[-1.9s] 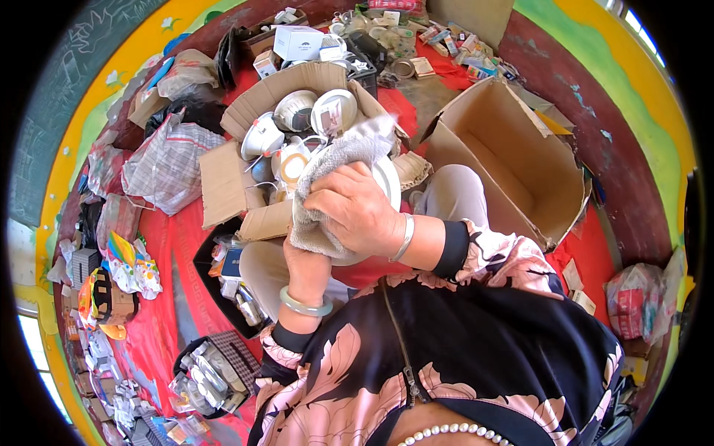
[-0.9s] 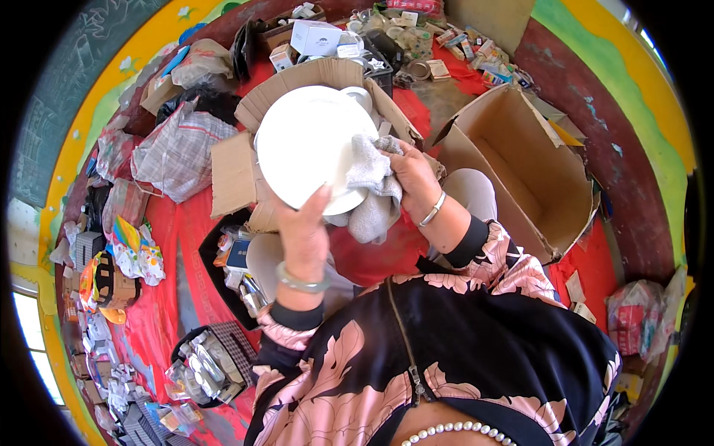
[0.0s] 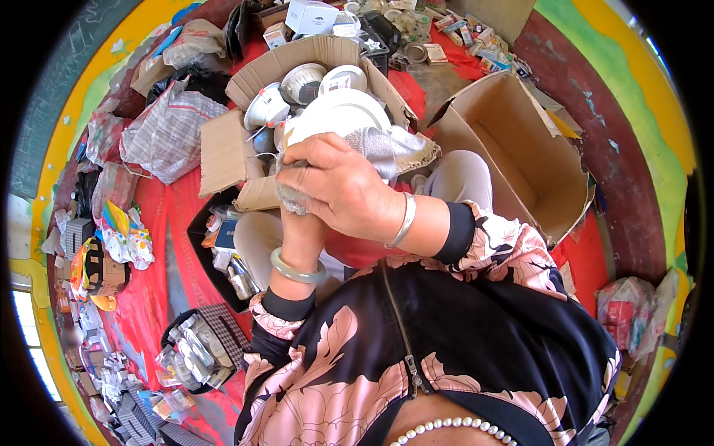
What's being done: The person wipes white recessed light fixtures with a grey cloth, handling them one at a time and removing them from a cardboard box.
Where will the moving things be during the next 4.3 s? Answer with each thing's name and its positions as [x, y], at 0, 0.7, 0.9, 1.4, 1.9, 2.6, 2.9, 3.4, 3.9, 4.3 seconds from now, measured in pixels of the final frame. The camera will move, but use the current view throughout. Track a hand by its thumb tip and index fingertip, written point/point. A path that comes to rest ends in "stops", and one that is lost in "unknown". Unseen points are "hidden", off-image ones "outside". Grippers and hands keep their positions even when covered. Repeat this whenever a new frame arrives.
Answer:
white round recessed light fixture: [338, 143] [347, 176] [352, 175] [349, 144] [337, 164] [317, 138] [356, 141] [419, 93] [327, 118] [342, 140]
grey cloth: [374, 154] [332, 159] [345, 142] [344, 168] [394, 102] [422, 182] [422, 189] [461, 173] [390, 166] [408, 166]
left hand: [301, 185]/[304, 157] [336, 186]/[321, 157] [341, 190]/[329, 159] [334, 187]/[318, 157] [321, 190]/[308, 161] [295, 167]/[275, 138] [313, 149]/[314, 126] [253, 128]/[266, 115] [253, 124]/[289, 110] [305, 134]/[313, 121]
right hand: [304, 190]/[285, 171] [337, 155]/[320, 140] [361, 115]/[342, 98] [331, 178]/[310, 176] [409, 70]/[408, 58] [402, 127]/[386, 130] [403, 134]/[389, 132] [457, 112]/[434, 106] [376, 114]/[365, 115] [381, 124]/[374, 124]

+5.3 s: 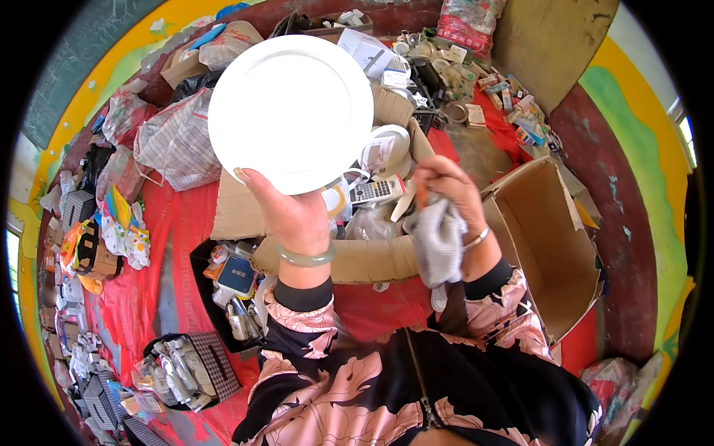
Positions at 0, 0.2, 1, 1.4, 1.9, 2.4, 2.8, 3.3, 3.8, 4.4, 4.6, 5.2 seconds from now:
white round recessed light fixture: [290, 114] [298, 111] [341, 126] [342, 144] [332, 149] [341, 149] [339, 147] [338, 147] [348, 155] [353, 161] [357, 167] [354, 152]
grey cloth: [437, 240] [408, 244] [398, 225] [397, 214] [391, 219] [396, 220] [399, 219] [399, 218] [410, 216] [412, 218] [415, 220] [403, 224]
left hand: [235, 172]/[250, 129] [250, 172]/[255, 132] [282, 158]/[292, 129] [309, 168]/[304, 143] [299, 172]/[296, 149] [308, 173]/[305, 151] [307, 171]/[305, 151] [303, 170]/[306, 151] [315, 177]/[309, 151] [322, 179]/[315, 154] [322, 180]/[319, 157] [332, 178]/[328, 152]
right hand: [435, 177]/[422, 166] [388, 164]/[374, 163] [410, 168]/[403, 149] [410, 158]/[401, 154] [401, 165]/[390, 158] [409, 164]/[399, 157] [406, 165]/[398, 158] [403, 169]/[395, 156] [418, 156]/[409, 154] [412, 156]/[408, 161] stops

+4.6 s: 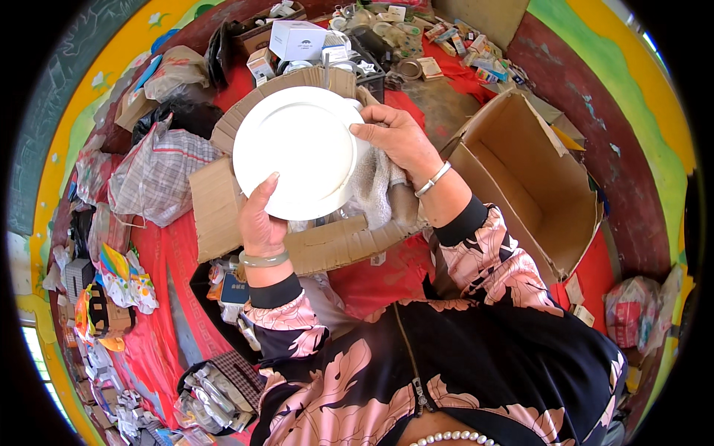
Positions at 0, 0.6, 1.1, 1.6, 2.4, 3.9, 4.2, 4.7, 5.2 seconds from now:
white round recessed light fixture: [301, 153] [294, 140] [317, 147] [330, 139] [354, 159] [316, 143] [327, 148] [313, 140] [296, 146]
grey cloth: [375, 187] [365, 195] [410, 112] [317, 177] [365, 110] [355, 177] [355, 136] [359, 159] [370, 112]
left hand: [271, 177]/[266, 155] [277, 172]/[272, 148] [311, 175]/[294, 143] [301, 166]/[305, 144] [348, 187]/[326, 148] [258, 176]/[281, 150] [271, 175]/[293, 150] [255, 176]/[277, 154] [237, 179]/[254, 148]
right hand: [351, 128]/[351, 126] [351, 126]/[347, 128] [462, 78]/[432, 73] [324, 168]/[337, 112] [376, 105]/[379, 91] [347, 187]/[336, 189] [368, 130]/[359, 117] [319, 198]/[301, 183] [362, 130]/[344, 116]

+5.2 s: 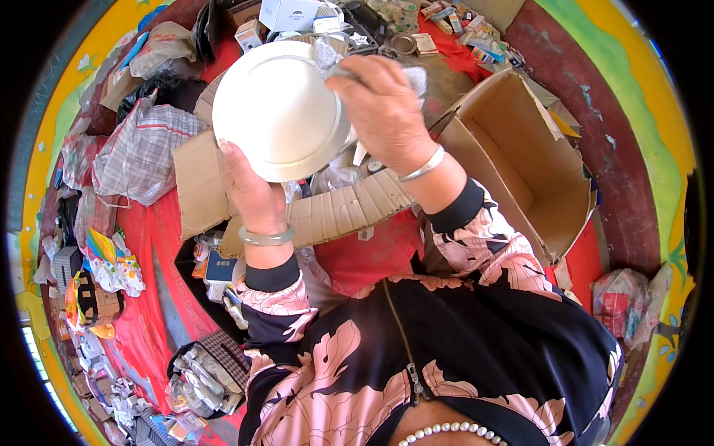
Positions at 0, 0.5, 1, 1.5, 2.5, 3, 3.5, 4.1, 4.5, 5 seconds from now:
white round recessed light fixture: [282, 111] [271, 112] [272, 113] [294, 113] [294, 114] [311, 115] [321, 113] [212, 118] [242, 108] [263, 111]
grey cloth: [363, 76] [308, 177] [328, 134] [349, 124] [345, 117] [320, 147] [307, 157] [384, 158] [353, 169] [355, 174]
left hand: [217, 147]/[237, 115] [214, 156]/[239, 128] [213, 158]/[232, 124] [237, 142]/[258, 117] [235, 143]/[259, 120] [240, 146]/[267, 118] [247, 144]/[272, 126] [158, 185]/[177, 138] [183, 171]/[204, 127] [205, 165]/[211, 123]
right hand: [354, 95]/[335, 79] [300, 176]/[287, 158] [324, 149]/[311, 144] [342, 109]/[340, 93] [351, 108]/[336, 88] [333, 151]/[308, 139] [312, 156]/[294, 138] [390, 123]/[372, 106] [325, 108]/[322, 100] [339, 111]/[329, 103]

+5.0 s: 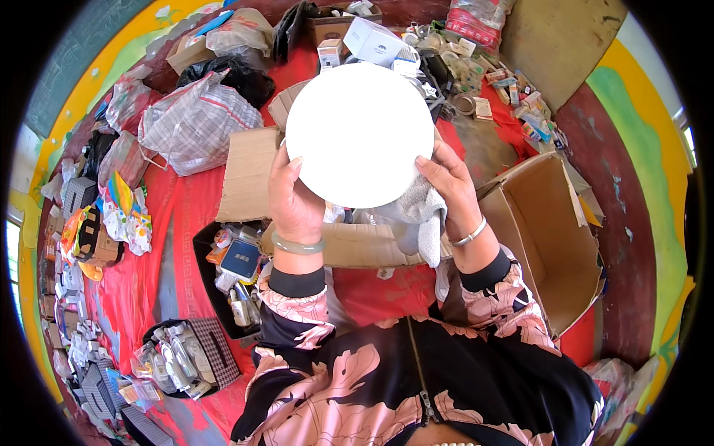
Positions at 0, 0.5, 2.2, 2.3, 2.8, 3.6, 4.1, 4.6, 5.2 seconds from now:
white round recessed light fixture: [359, 135] [354, 149] [327, 121] [321, 118] [316, 117] [273, 114] [268, 117] [197, 142] [209, 143]
grey cloth: [418, 217] [417, 226] [411, 199] [425, 182] [494, 199] [541, 162] [528, 126] [511, 175] [511, 175]
white wipe: hidden hidden hidden hidden [344, 183] [344, 183] [344, 183] [344, 183] [332, 169]
left hand: [293, 162]/[305, 126] [280, 149]/[294, 133] [301, 157]/[303, 128] [291, 158]/[292, 127] [280, 160]/[287, 123] [246, 158]/[250, 124] [241, 161]/[244, 127] [183, 189]/[177, 157] [192, 184]/[184, 159]
right hand: [422, 159]/[414, 149] [412, 176]/[409, 166] [420, 136]/[410, 138] [436, 134]/[427, 134] [502, 146]/[492, 133] [563, 121]/[559, 120] [551, 132]/[554, 134] [457, 135]/[452, 127] [347, 163]/[345, 162]

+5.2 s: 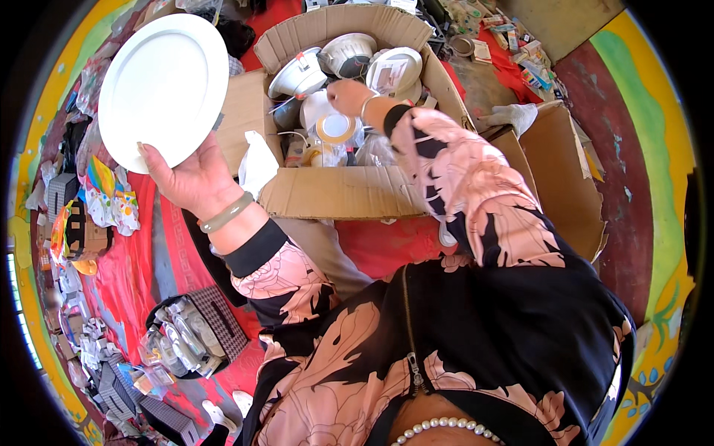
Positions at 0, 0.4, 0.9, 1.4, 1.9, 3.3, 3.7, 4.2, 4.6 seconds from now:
white round recessed light fixture: [164, 93] [241, 56] [377, 71] [400, 82] [419, 99] [388, 81] [408, 92] [358, 69] [310, 62]
white wipe: [318, 108] [426, 53] [544, 87] [426, 22] [422, 28] [508, 31] [400, 20] [308, 110] [367, 108]
left hand: [144, 143]/[141, 118] [201, 99]/[211, 76] [340, 91]/[338, 70] [381, 106]/[367, 73] [403, 128]/[384, 82] [360, 109]/[344, 74] [338, 101]/[360, 76] [266, 93]/[311, 71] [245, 88]/[269, 64]
right hand: [335, 102]/[332, 100] [471, 37]/[458, 32] [549, 43]/[546, 29] [435, 32]/[428, 16] [405, 54]/[405, 34] [493, 33]/[501, 28] [397, 42]/[392, 19] [336, 158]/[314, 137] [386, 123]/[365, 99]

